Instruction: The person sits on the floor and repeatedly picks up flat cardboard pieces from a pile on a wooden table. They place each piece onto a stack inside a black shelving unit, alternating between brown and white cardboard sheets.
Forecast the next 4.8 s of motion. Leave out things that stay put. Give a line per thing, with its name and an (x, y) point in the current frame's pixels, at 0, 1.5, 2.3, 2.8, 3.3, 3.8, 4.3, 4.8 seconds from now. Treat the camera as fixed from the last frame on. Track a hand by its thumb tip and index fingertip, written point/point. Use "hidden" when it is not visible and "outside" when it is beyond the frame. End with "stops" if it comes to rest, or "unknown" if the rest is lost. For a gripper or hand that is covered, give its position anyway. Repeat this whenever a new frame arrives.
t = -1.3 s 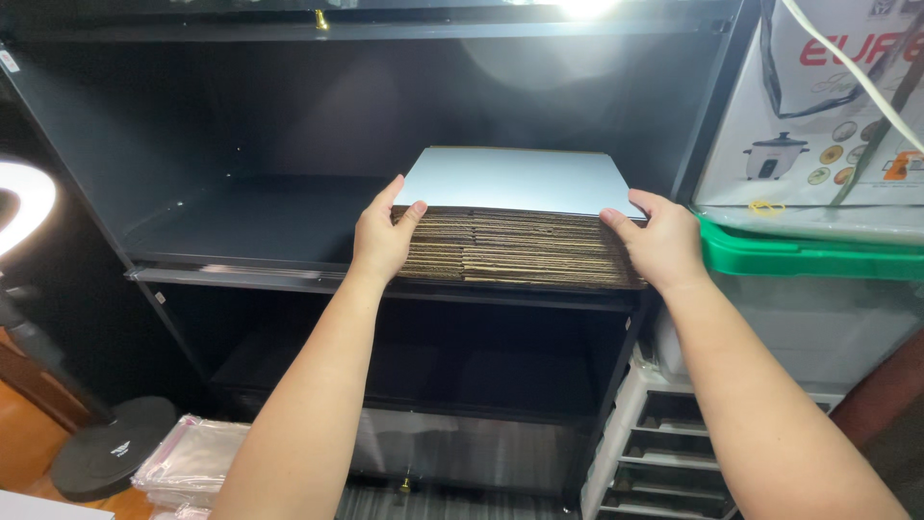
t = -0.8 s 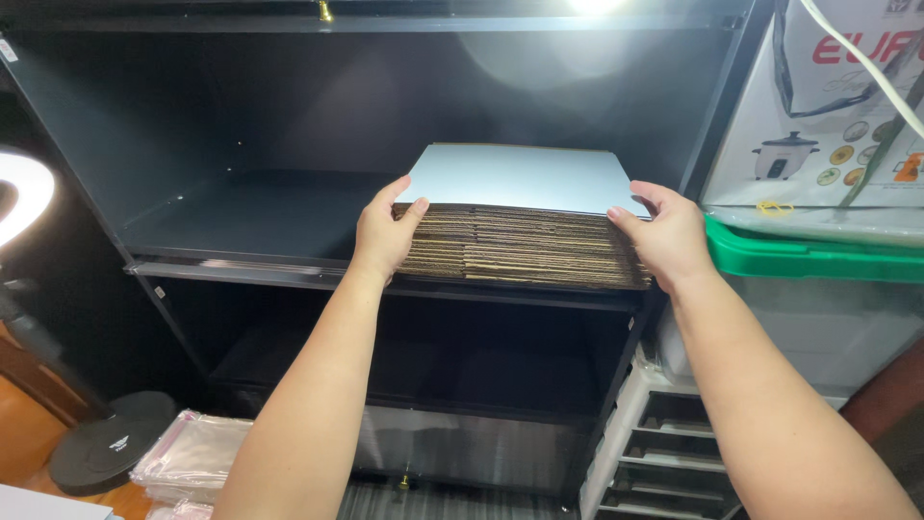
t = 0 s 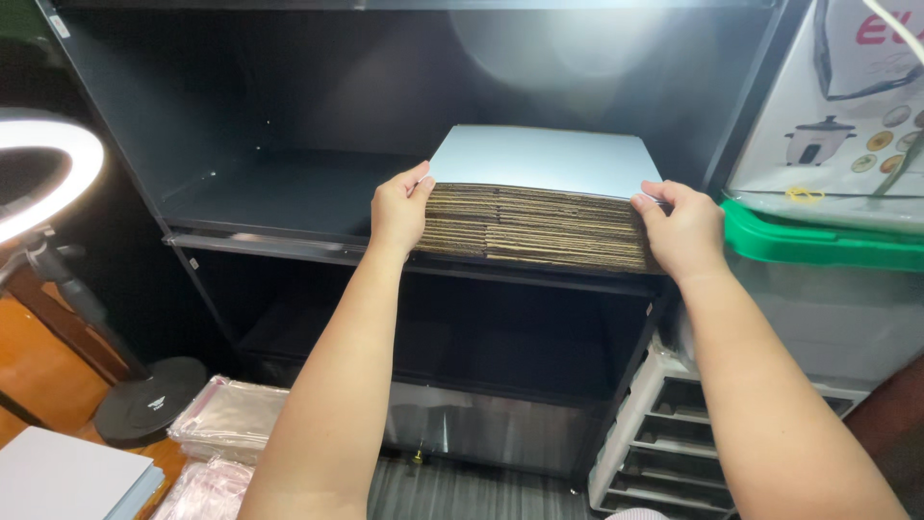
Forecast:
white cardboard sheet: (544, 159) (477, 158) stops
white cardboard sheet: (61, 480) (61, 480) (61, 480) outside outside outside outside outside
left hand: (431, 179)/(426, 163) outside outside outside outside outside outside outside
right hand: (639, 197)/(646, 184) (423, 294)/(415, 303) (128, 499)/(161, 451) (149, 478)/(154, 460) (121, 471)/(136, 456) (143, 443)/(159, 440) (168, 484)/(165, 463) (171, 491)/(164, 468)

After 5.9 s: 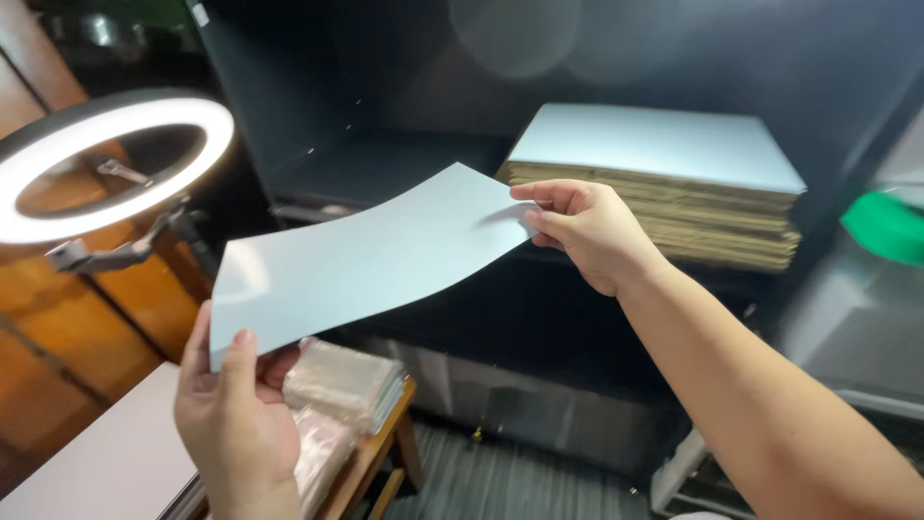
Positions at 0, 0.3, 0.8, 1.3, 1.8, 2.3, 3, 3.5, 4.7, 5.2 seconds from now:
white cardboard sheet: (372, 263) (471, 159) (638, 109) (661, 123) (652, 130) (648, 136) stops
left hand: (241, 337)/(211, 307) (340, 219)/(302, 188) (524, 115)/(500, 91) (540, 123)/(525, 98) (535, 136)/(521, 112) (533, 141)/(521, 120) (552, 153)/(515, 134) (549, 156)/(515, 140) (533, 161)/(536, 152) (541, 171)/(535, 158)
right hand: (528, 216)/(511, 194) (643, 146)/(626, 122) (791, 120)/(788, 99) (812, 138)/(807, 114) (791, 147)/(787, 123) (787, 155)/(783, 134) (760, 169)/(766, 154) (742, 178)/(768, 157) (739, 185)/(751, 173) (733, 193)/(750, 178)

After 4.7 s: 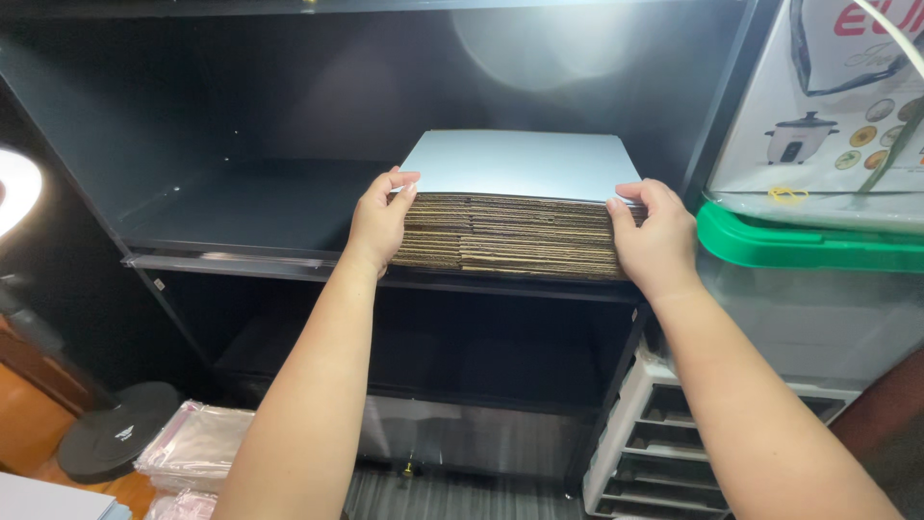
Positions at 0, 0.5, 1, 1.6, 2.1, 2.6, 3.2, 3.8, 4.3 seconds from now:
left hand: (413, 187)/(417, 177) (422, 197)/(416, 184) (424, 201)/(416, 187) stops

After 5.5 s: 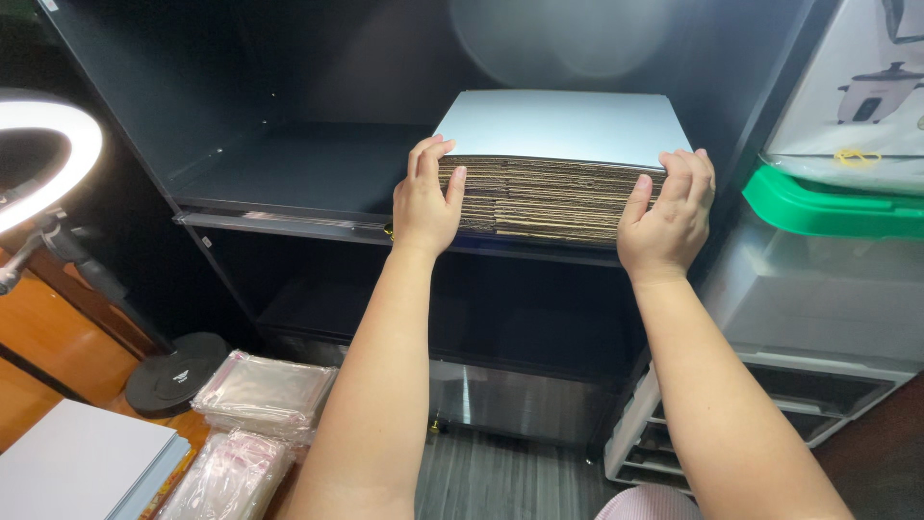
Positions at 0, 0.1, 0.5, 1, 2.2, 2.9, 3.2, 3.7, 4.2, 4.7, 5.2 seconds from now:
white cardboard sheet: (563, 126) (563, 126) (610, 169) stops
white cardboard sheet: (75, 465) (75, 465) (75, 465) (75, 465) outside outside outside outside outside (63, 497) (330, 204)
left hand: (462, 168)/(452, 149) (462, 168)/(452, 149) (444, 201)/(430, 162) (189, 424)/(172, 410) outside outside outside outside outside outside (180, 261)/(163, 221)
right hand: (647, 178)/(663, 160) (646, 178)/(662, 161) (644, 180)/(649, 163) (414, 238)/(410, 244) (163, 447)/(182, 419) (127, 427)/(141, 413) (139, 415)/(139, 402) (209, 440)/(207, 419) (205, 448)/(205, 421) (240, 369)/(235, 345) (506, 144)/(497, 128)

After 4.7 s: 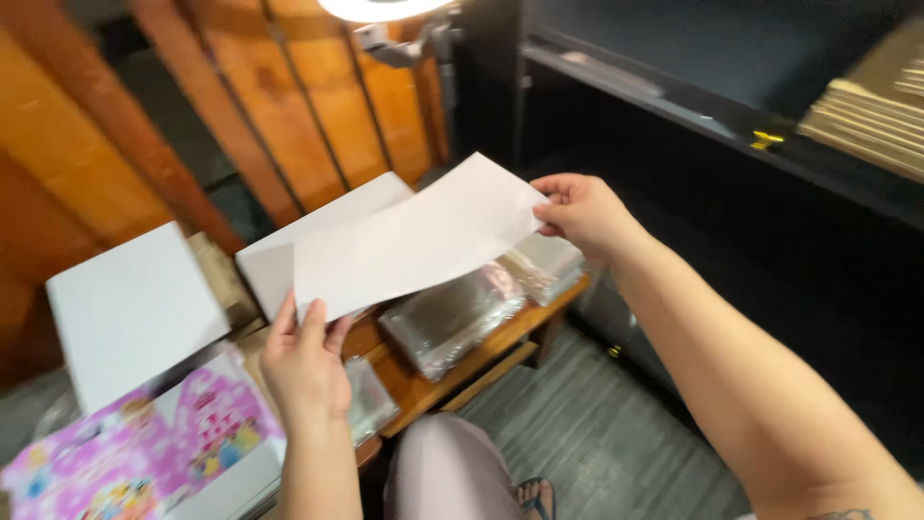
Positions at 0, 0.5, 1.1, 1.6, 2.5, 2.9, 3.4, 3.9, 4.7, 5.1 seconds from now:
white cardboard sheet: (419, 243) (885, 39) outside outside outside outside outside outside outside outside
left hand: (320, 301)/(297, 284) (623, 74)/(608, 28) outside outside outside outside outside outside outside outside
right hand: (535, 210)/(534, 187) outside outside outside outside outside outside outside outside outside

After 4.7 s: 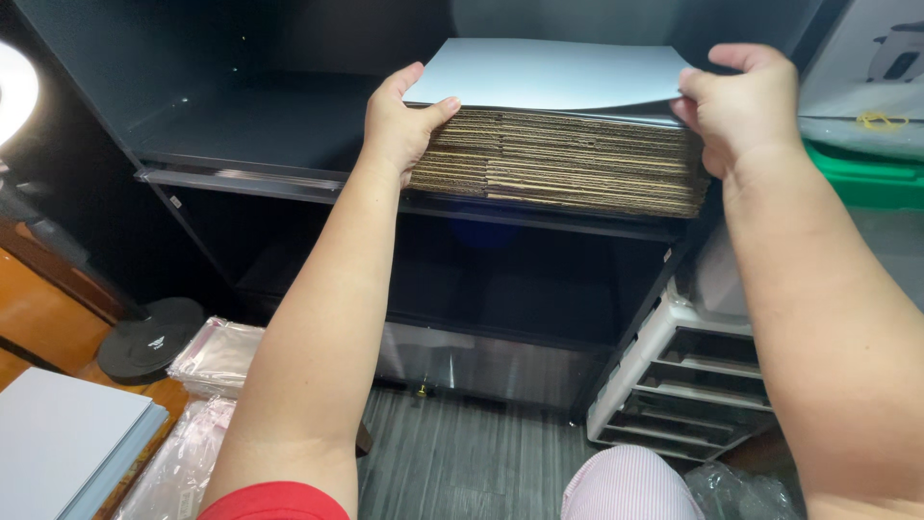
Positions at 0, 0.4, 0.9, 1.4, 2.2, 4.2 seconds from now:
white cardboard sheet: (552, 75) (564, 70) (558, 79) (559, 80) (557, 80) (430, 82)
left hand: (456, 105)/(419, 67) (456, 105)/(417, 62) (453, 104)/(420, 70) (452, 103)/(424, 76) (447, 103)/(425, 79) (282, 313)/(257, 279)
right hand: (684, 74)/(709, 48) (679, 98)/(704, 40) (672, 94)/(688, 68) (664, 126)/(675, 108) (678, 126)/(670, 121) unknown

